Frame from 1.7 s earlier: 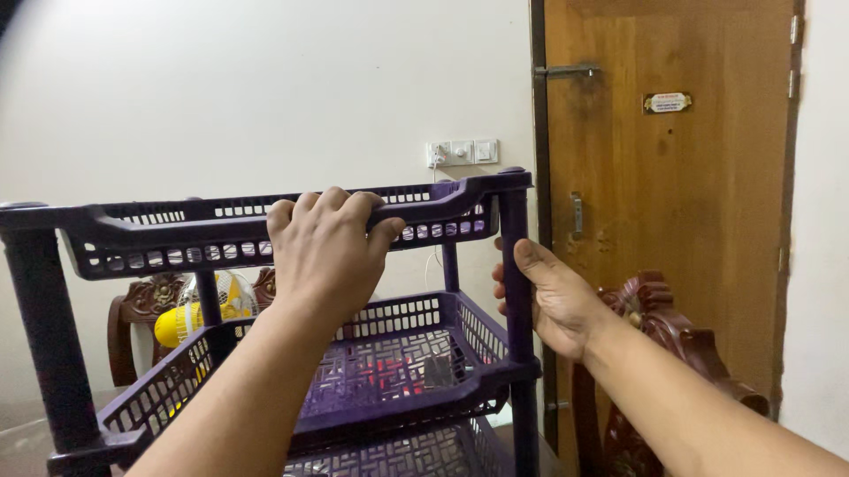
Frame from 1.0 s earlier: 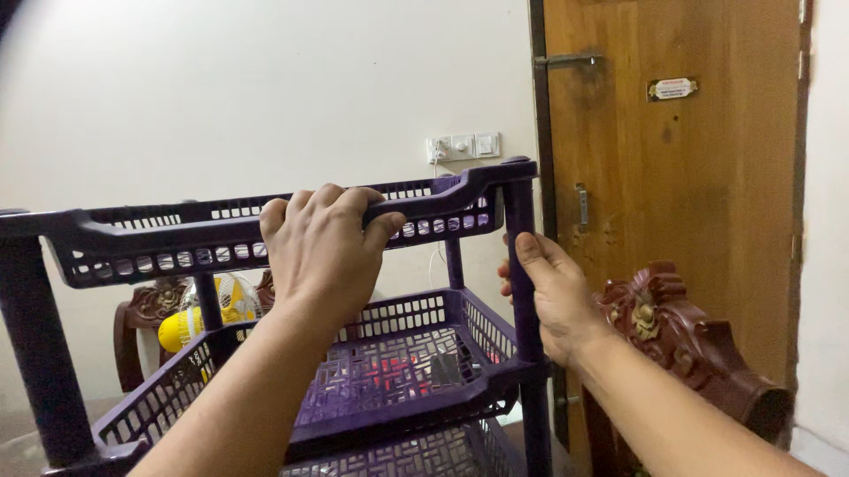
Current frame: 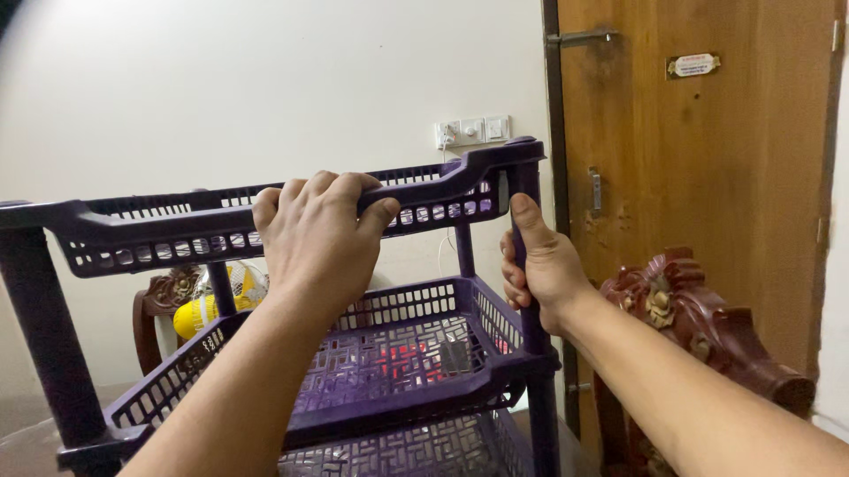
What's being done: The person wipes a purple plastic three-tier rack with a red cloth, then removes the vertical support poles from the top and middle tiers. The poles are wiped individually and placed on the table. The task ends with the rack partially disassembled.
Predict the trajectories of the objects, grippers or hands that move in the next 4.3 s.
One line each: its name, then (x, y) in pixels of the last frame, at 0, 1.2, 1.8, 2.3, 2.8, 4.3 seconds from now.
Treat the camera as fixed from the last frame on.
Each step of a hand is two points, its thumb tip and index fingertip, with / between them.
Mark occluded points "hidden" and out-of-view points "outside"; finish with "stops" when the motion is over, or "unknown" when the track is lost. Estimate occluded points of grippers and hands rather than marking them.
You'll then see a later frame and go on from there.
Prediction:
right hand: (523, 198)/(515, 258) (520, 214)/(501, 250) (507, 216)/(511, 253) (498, 213)/(508, 246) (552, 198)/(510, 250) (539, 221)/(513, 274)

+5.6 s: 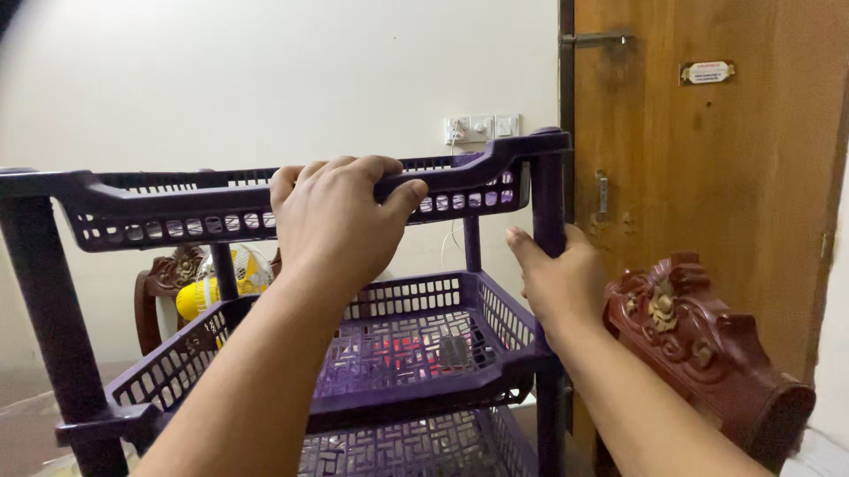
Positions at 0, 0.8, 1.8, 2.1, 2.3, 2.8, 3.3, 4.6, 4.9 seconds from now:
purple plastic three-tier rack: (332, 331) (329, 339) (332, 371) (320, 365) (319, 361) stops
left hand: (424, 184)/(392, 179) outside/(282, 18) unknown
right hand: (508, 231)/(526, 250) (515, 252)/(534, 252) (521, 252)/(536, 252) (524, 236)/(524, 256) (547, 221)/(510, 258) (524, 225)/(529, 265) (523, 224)/(521, 253) (558, 210)/(522, 257) (565, 208)/(535, 269)

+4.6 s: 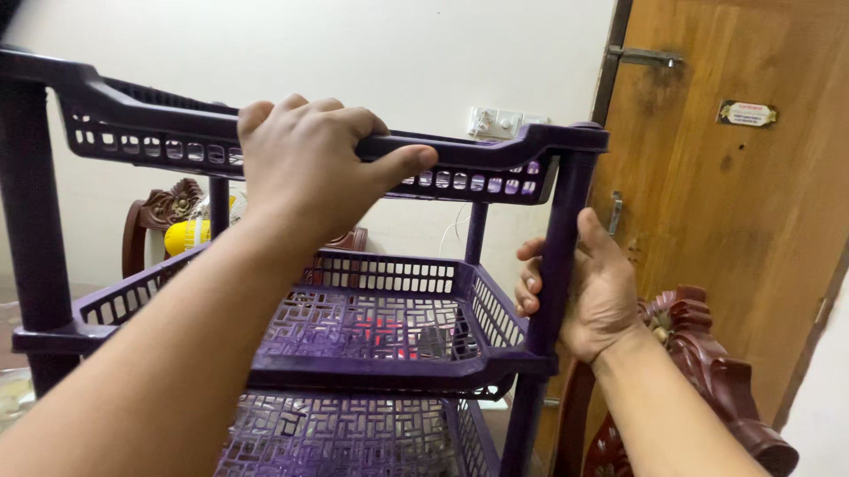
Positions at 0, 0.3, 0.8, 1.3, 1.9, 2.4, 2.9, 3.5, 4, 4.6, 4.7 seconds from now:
purple plastic support pole: (560, 252) (559, 252) (562, 247) (558, 252) (558, 251) (543, 249) (556, 247) (559, 242) (561, 221) (557, 242) (554, 245)
left hand: (440, 161)/(378, 151) (434, 152)/(386, 149) (435, 141)/(385, 146) (437, 147)/(389, 150) (434, 150)/(387, 145) (520, 365)/(478, 343) (528, 361)/(487, 363) (518, 356)/(503, 352) (518, 355)/(505, 356) (501, 318)/(488, 313) (465, 243)/(458, 245)
right hand: (578, 217)/(530, 259) (586, 216)/(540, 274) (553, 214)/(538, 270) (597, 217)/(526, 270) (584, 239)/(537, 288) (513, 233)/(527, 246) (508, 259)/(531, 255) (522, 247)/(547, 260) (506, 235)/(534, 245) (512, 243)/(529, 261) (536, 233)/(523, 256)

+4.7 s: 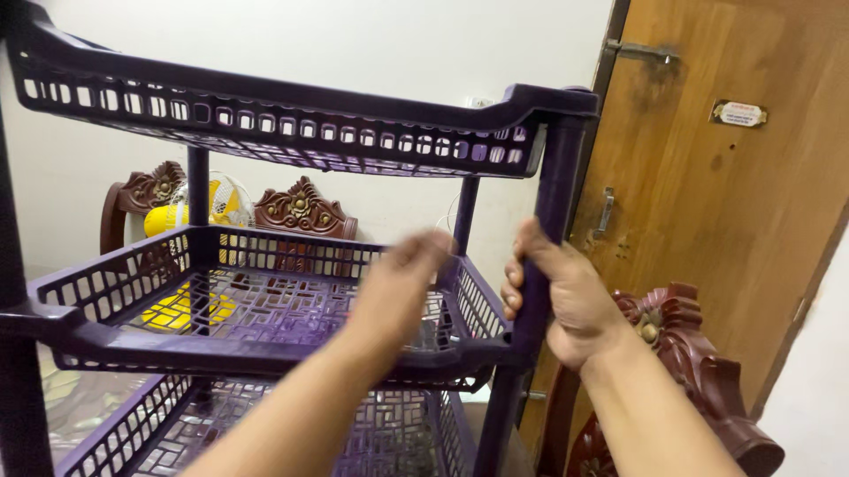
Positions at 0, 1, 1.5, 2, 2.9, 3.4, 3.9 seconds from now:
purple plastic three-tier rack: (281, 302) (282, 306) (280, 309) (283, 339) stops
purple plastic support pole: (545, 238) (537, 237) (566, 272) (563, 308) (297, 353) (58, 439) outside
left hand: (453, 234)/(448, 237) (401, 150)/(409, 168) (396, 153)/(404, 170) (399, 179)/(388, 189) (287, 315)/(233, 278) (81, 476)/(53, 429) outside
right hand: (528, 225)/(513, 249) (504, 253)/(521, 251) (523, 264)/(548, 271) (527, 290)/(538, 304) (355, 398)/(377, 363) (145, 393)/(171, 331) (118, 470)/(151, 412)

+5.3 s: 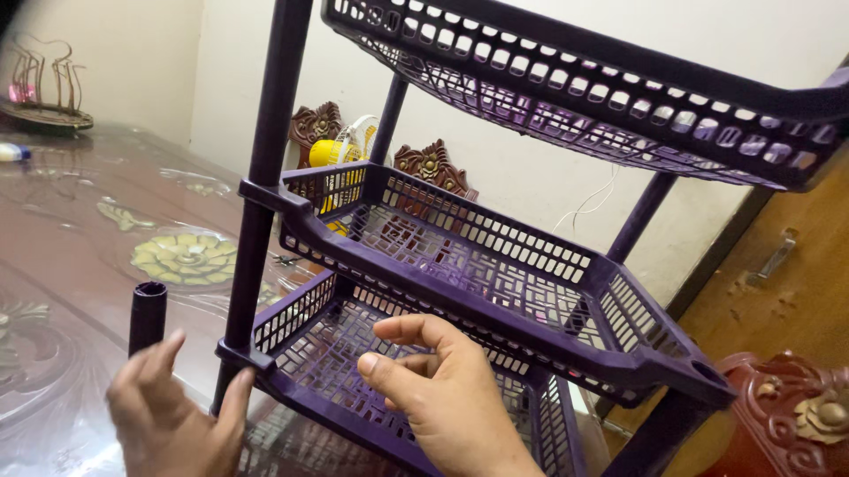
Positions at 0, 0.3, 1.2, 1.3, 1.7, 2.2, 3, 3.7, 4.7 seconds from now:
purple plastic three-tier rack: (458, 265) (458, 265) (458, 265) (458, 265) (470, 256) (447, 243) (450, 242) (459, 257) (506, 267)
purple plastic support pole: (645, 208) (645, 208) (645, 208) (645, 208) (645, 208) (645, 208) (645, 208) (645, 208) (674, 242)
left hand: (248, 378)/(167, 338) (298, 226)/(258, 192) (457, 307)/(419, 247) (461, 319)/(406, 251) (519, 364)/(443, 283) (436, 250)/(371, 232) (490, 308)/(502, 302) (417, 338)/(426, 282) (678, 149)/(650, 135)
right hand: (361, 356)/(377, 335) (392, 347)/(401, 318) (621, 332)/(634, 322) (658, 335)/(672, 325) (681, 334)/(695, 333) (512, 331)/(522, 300) (613, 301)/(610, 296) (713, 242)/(732, 237) (695, 203)/(661, 218)

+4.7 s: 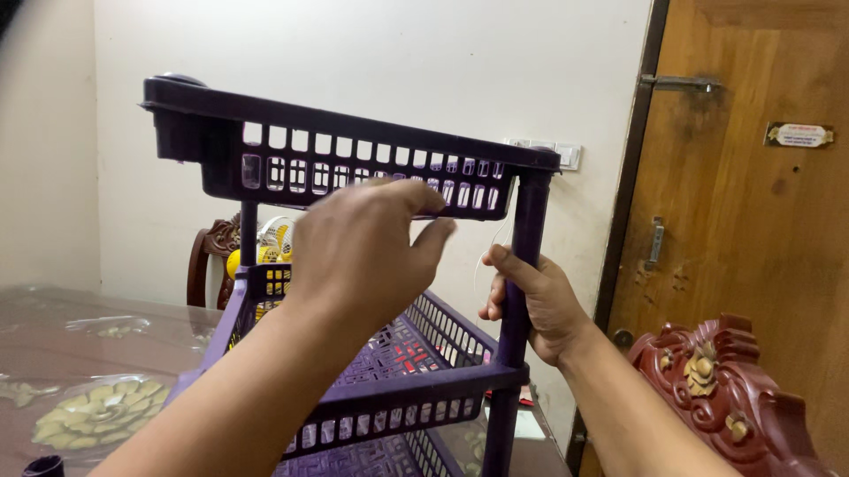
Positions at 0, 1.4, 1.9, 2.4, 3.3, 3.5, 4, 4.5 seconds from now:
purple plastic three-tier rack: (371, 344) (365, 331) (366, 333) (364, 334) (339, 357) (339, 360) (324, 345) (329, 344)
purple plastic support pole: (521, 272) (527, 270) (523, 277) (524, 277) (505, 279) (506, 279) (503, 274) (500, 268)
left hand: (442, 223)/(427, 213) (401, 200)/(405, 113) (397, 194)/(400, 106) (367, 193)/(351, 113) (312, 282)/(284, 211) (344, 312)/(311, 238) (457, 386)/(424, 381) (458, 383)/(427, 377)
right hand: (496, 249)/(488, 262) (494, 249)/(504, 272) (487, 249)/(498, 275) (488, 251)/(496, 268) (486, 266)/(491, 273) (486, 266)/(491, 275) (480, 263)/(520, 253) (467, 261)/(495, 261)

